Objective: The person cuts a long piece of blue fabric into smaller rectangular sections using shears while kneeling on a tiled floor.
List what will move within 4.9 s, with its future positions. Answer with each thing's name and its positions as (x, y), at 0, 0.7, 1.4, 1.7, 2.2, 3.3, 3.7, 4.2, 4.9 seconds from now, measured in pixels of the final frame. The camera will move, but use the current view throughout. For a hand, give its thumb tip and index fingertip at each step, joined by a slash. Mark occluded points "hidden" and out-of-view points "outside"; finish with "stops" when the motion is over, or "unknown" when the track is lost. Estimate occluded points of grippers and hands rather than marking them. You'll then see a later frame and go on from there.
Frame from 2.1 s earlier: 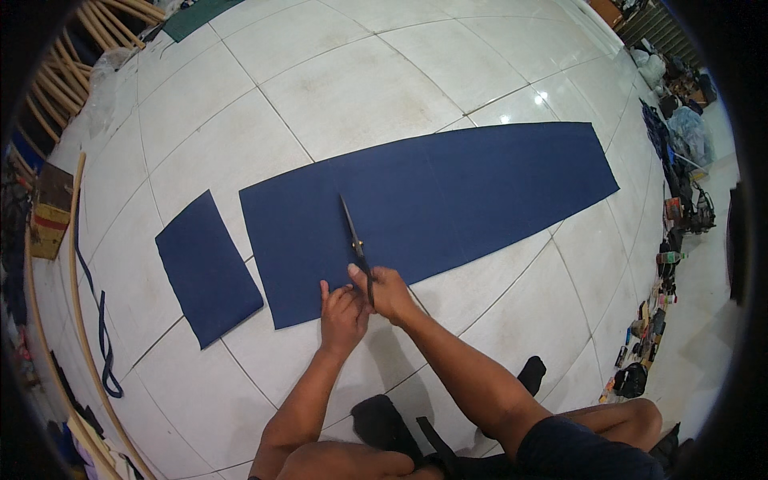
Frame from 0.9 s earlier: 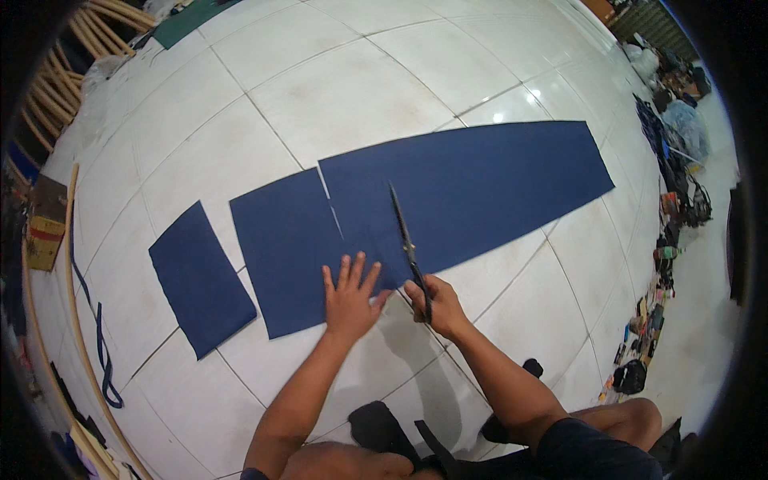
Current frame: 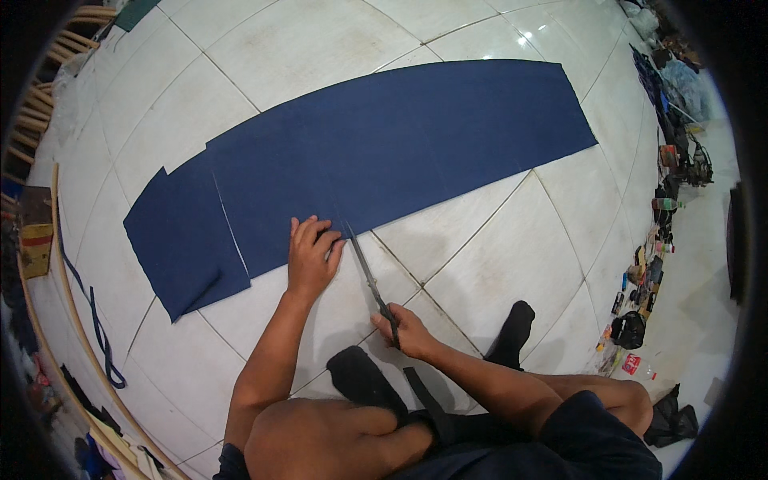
large black-handled shears: (372, 283) (367, 282) (370, 277) (363, 270) (360, 265) (343, 216) (332, 191) (324, 166) (311, 135)
left hand: (341, 243)/(338, 232) (342, 244)/(343, 240) (342, 243)/(342, 241) (342, 244)/(342, 241) (341, 244)/(342, 241) stops
right hand: (372, 316)/(383, 329) (365, 315)/(380, 327) (367, 311)/(382, 322) (361, 303)/(375, 317) (357, 296)/(371, 313) (338, 244)/(358, 267) (326, 214)/(343, 238) (315, 187)/(335, 212) (303, 159)/(322, 182)

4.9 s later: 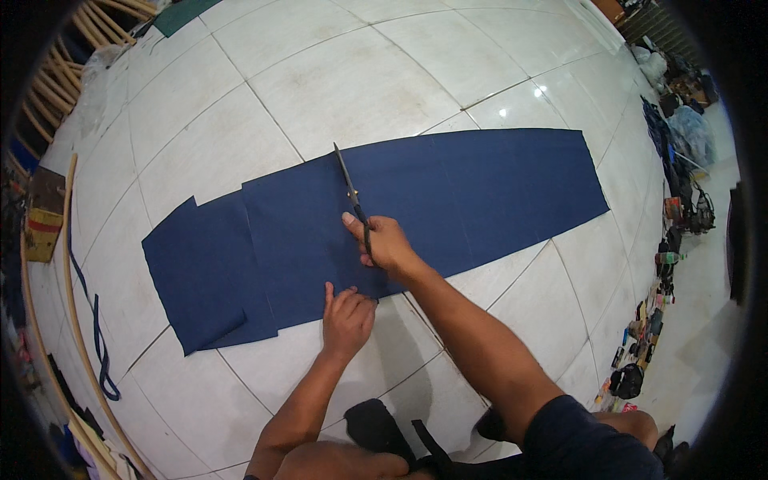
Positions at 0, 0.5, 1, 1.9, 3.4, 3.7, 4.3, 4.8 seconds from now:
large black-handled shears: (353, 194) (560, 269) (491, 328) (474, 316) (472, 299) (470, 293) (471, 281) (479, 276)
long blue fabric: (426, 210) (426, 210) (503, 199) (494, 200) stops
blue fabric rectangle: hidden (335, 245) (393, 224) stops
left hand: (371, 309)/(370, 305) (363, 310)/(361, 293) (441, 289)/(437, 259) (459, 279)/(462, 275) (462, 283)/(465, 279) (462, 285)/(464, 281) (461, 297)/(460, 279) (466, 307)/(462, 278)
right hand: (344, 218)/(359, 243) (563, 302)/(572, 317) (496, 359)/(487, 355) (478, 346)/(478, 360) (475, 329)/(478, 345) (472, 321)/(478, 338) (472, 307)/(479, 328) (485, 300)/(486, 321)

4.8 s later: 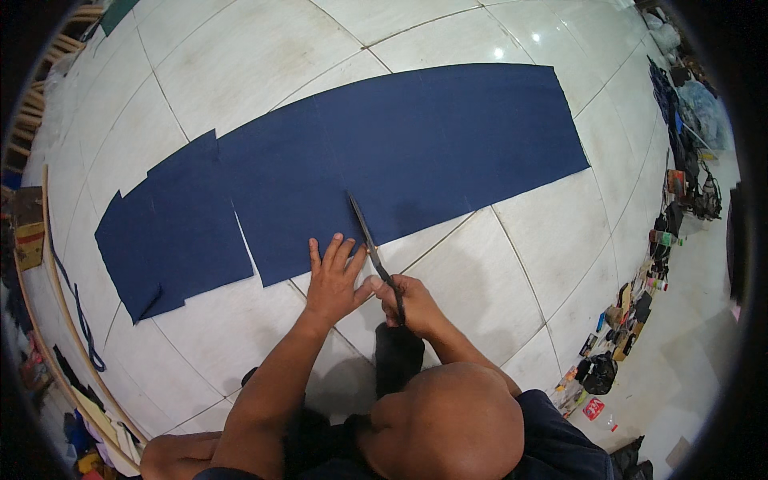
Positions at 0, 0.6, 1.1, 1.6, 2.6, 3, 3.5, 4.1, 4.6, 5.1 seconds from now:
large black-handled shears: (372, 248) (371, 249) (359, 225) (349, 198) (333, 152) (413, 294) (410, 308) (403, 296) (402, 298) (399, 280)
long blue fabric: (400, 156) (400, 156) (400, 156) (400, 156) (400, 156) (422, 165) (419, 171) stops
left hand: (370, 280)/(363, 247) (370, 283)/(362, 251) (371, 285)/(363, 251) (370, 280)/(362, 254) (367, 281)/(363, 249) (305, 289)/(296, 266) (383, 263)/(382, 245) (384, 257)/(386, 251) stops
right hand: (373, 279)/(382, 301) (366, 284)/(381, 304) (353, 258)/(365, 278) (342, 226)/(359, 251) (323, 185)/(346, 207) (413, 332)/(421, 342) (410, 338)/(409, 348) (398, 329)/(400, 340) (396, 327)/(400, 342) (393, 314)/(402, 330)

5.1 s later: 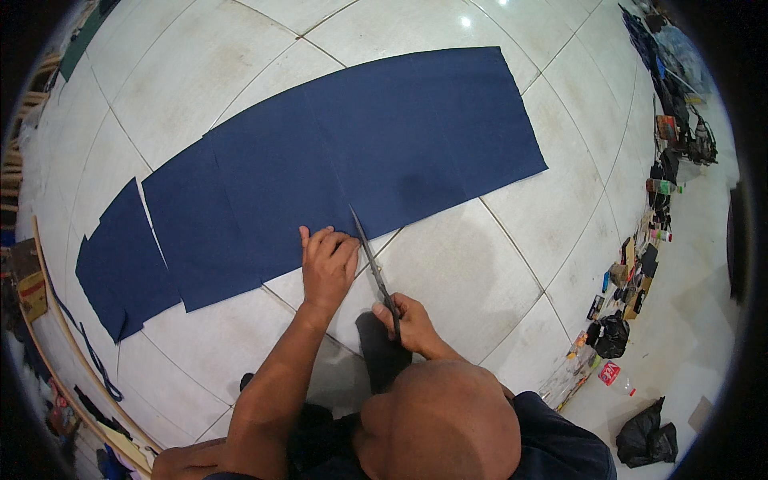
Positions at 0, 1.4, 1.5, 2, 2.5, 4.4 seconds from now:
large black-handled shears: (376, 268) (367, 247) (368, 249) (367, 241) (356, 222) (418, 240)
long blue fabric: (373, 150) (373, 150) (373, 150) (373, 150) (373, 150) (389, 144)
left hand: (354, 249)/(355, 243) (355, 254)/(354, 243) (357, 258)/(355, 242) (369, 276)/(360, 244) (367, 275)/(360, 245) (314, 244)/(305, 208)
right hand: (373, 305)/(388, 319) (363, 282)/(380, 299) (362, 281)/(379, 302) (363, 280)/(377, 293) (351, 256)/(366, 273) (407, 284)/(416, 293)

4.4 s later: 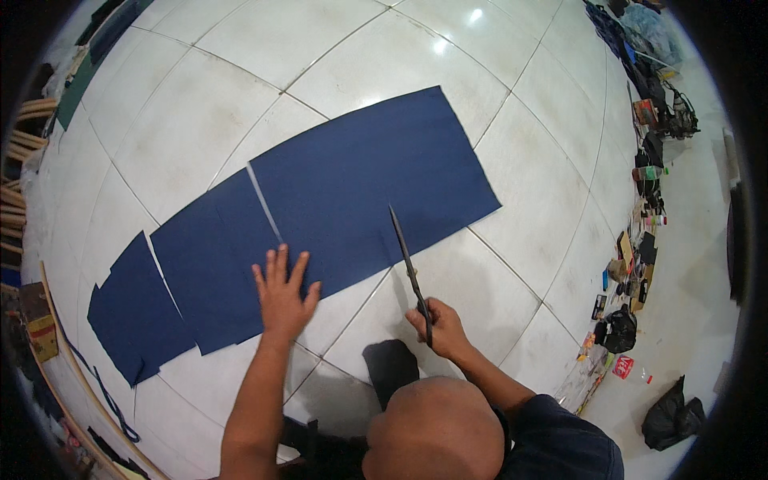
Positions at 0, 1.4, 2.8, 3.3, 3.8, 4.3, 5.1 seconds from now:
large black-handled shears: (412, 272) (395, 320) (384, 301) (379, 292) (382, 289) (373, 276) (354, 237)
long blue fabric: (374, 186) (345, 206) stops
blue fabric rectangle: (246, 246) (239, 266) stops
left hand: (316, 286)/(304, 253) (367, 285)/(367, 281) (364, 287)/(366, 281) (366, 296)/(365, 282) (375, 306)/(370, 281) stops
right hand: (406, 314)/(416, 321) (394, 352)/(405, 361) (382, 333)/(397, 343) (380, 325)/(394, 341) (381, 324)/(400, 338) (372, 307)/(389, 323) (349, 267)/(372, 284)

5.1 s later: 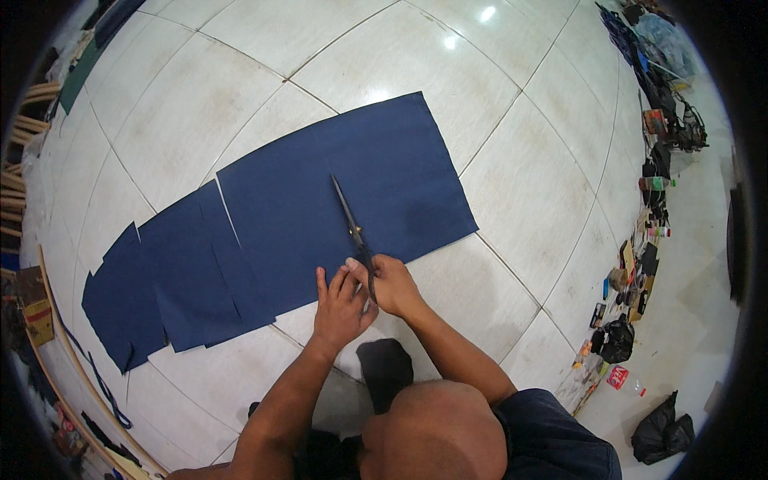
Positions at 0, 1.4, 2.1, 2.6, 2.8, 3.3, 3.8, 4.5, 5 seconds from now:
large black-handled shears: (355, 232) (404, 236) (415, 337) (409, 326) (407, 317) (405, 316) (400, 306) (396, 294) (392, 284)
long blue fabric: (348, 198) (348, 198) (320, 211) stops
blue fabric rectangle: hidden (279, 212) (244, 238) stops
left hand: (373, 303)/(368, 283) (365, 268)/(357, 234) (361, 291)/(357, 265) (382, 280)/(381, 273) (383, 279)/(383, 274) unknown
right hand: (348, 262)/(371, 280) (396, 281)/(406, 294) (411, 370)/(416, 374) (407, 360)/(413, 366) (405, 353)/(412, 360) (402, 350)/(411, 359) (397, 341)/(409, 352) (392, 330)/(405, 342) (388, 321)/(401, 336)

